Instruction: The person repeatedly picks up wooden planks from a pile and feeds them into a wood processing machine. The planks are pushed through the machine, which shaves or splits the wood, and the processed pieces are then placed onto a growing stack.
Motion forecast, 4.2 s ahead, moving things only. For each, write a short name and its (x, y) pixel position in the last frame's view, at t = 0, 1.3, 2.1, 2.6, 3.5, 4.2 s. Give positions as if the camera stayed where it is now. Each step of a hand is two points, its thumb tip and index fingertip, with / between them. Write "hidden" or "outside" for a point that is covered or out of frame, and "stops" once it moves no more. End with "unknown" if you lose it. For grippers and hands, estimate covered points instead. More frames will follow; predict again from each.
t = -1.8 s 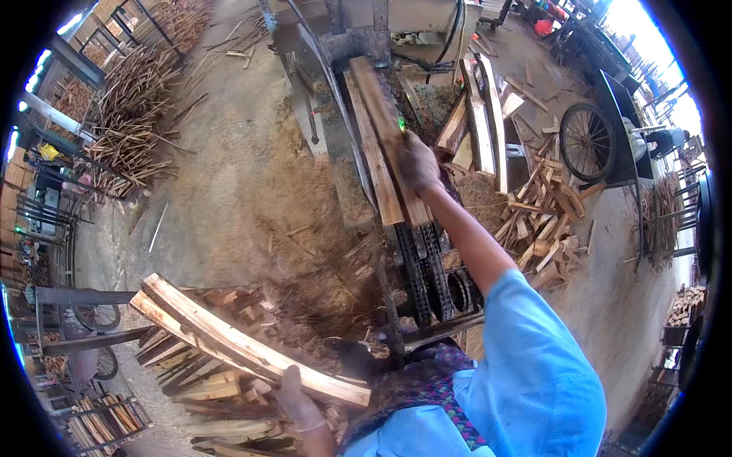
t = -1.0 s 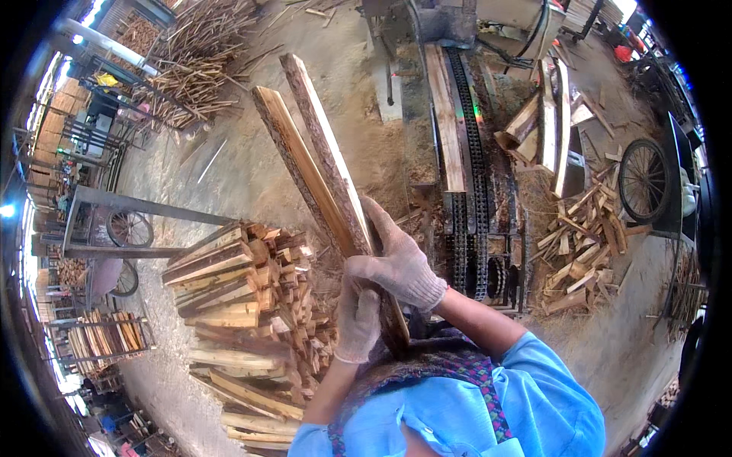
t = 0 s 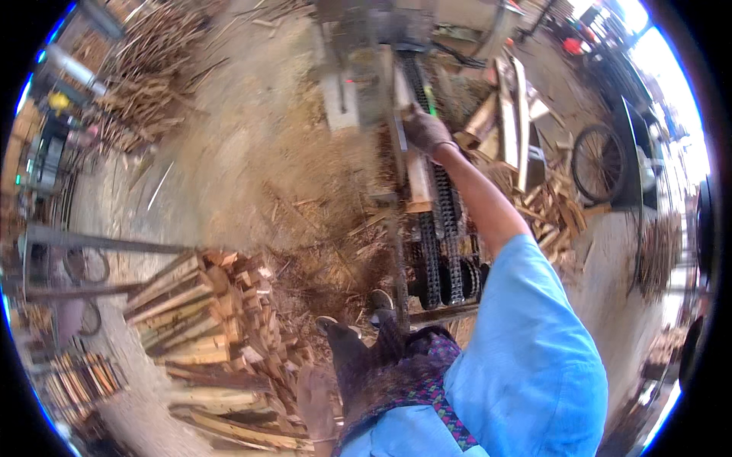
bunch of bark-edged planks: hidden (161, 294) (206, 344) (242, 310) (317, 226) (413, 126)
left hand: (314, 374)/(310, 363) (260, 406)/(257, 393) (251, 371)/(256, 340) (296, 344)/(298, 314) (397, 325)/(349, 283) (337, 350)/(328, 328)
right hand: (406, 121)/(414, 110) (195, 289)/(195, 275) (284, 390)/(282, 342) (355, 390)/(328, 315) (390, 371)/(401, 289) (406, 136)/(430, 146)

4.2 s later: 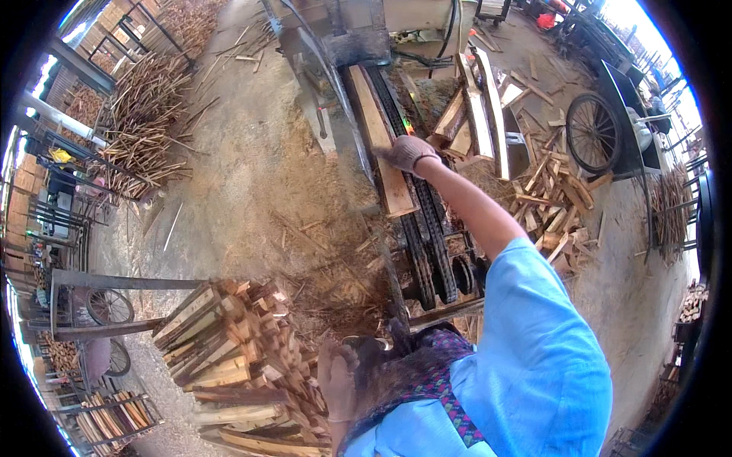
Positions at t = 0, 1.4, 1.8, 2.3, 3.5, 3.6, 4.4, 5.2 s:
plank with dark reddish bark: hidden (177, 317) (188, 338) (232, 348) (442, 145) (443, 149) (375, 134) hidden
left hand: (340, 357)/(331, 339) (290, 373)/(292, 361) (240, 363)/(247, 352) (264, 359)/(268, 340) (437, 304)/(392, 254) (426, 308)/(389, 263) (339, 360)/(333, 343) outside
right hand: (373, 151)/(401, 154) (225, 294)/(207, 290) (243, 336)/(233, 317) (320, 386)/(307, 354) (433, 271)/(465, 218) (435, 250)/(466, 207) (380, 151)/(393, 149) (338, 431)/(321, 417)

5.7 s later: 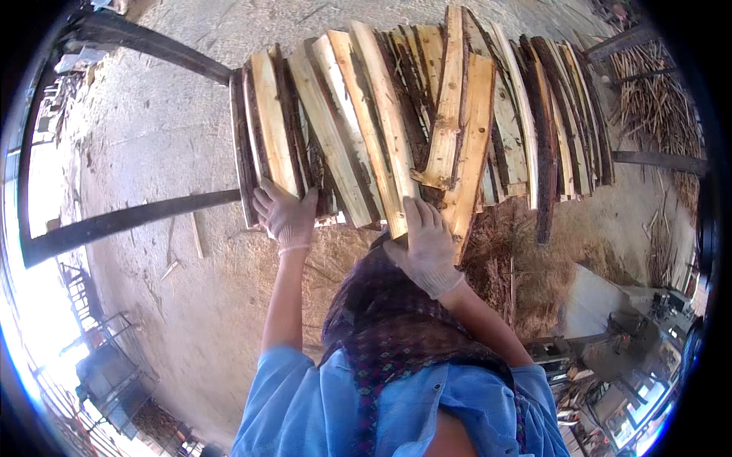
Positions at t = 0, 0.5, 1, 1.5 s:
thick yellow bark-edged planks: (380, 126) (395, 106) (416, 190) (518, 197)
left hand: (316, 189)/(262, 178) (409, 176)/(380, 151) (414, 177)/(410, 173) (506, 293)/(498, 265)
right hand: (389, 241)/(412, 198) (413, 209)/(428, 185) (443, 293)/(435, 271) (517, 303)/(516, 270)

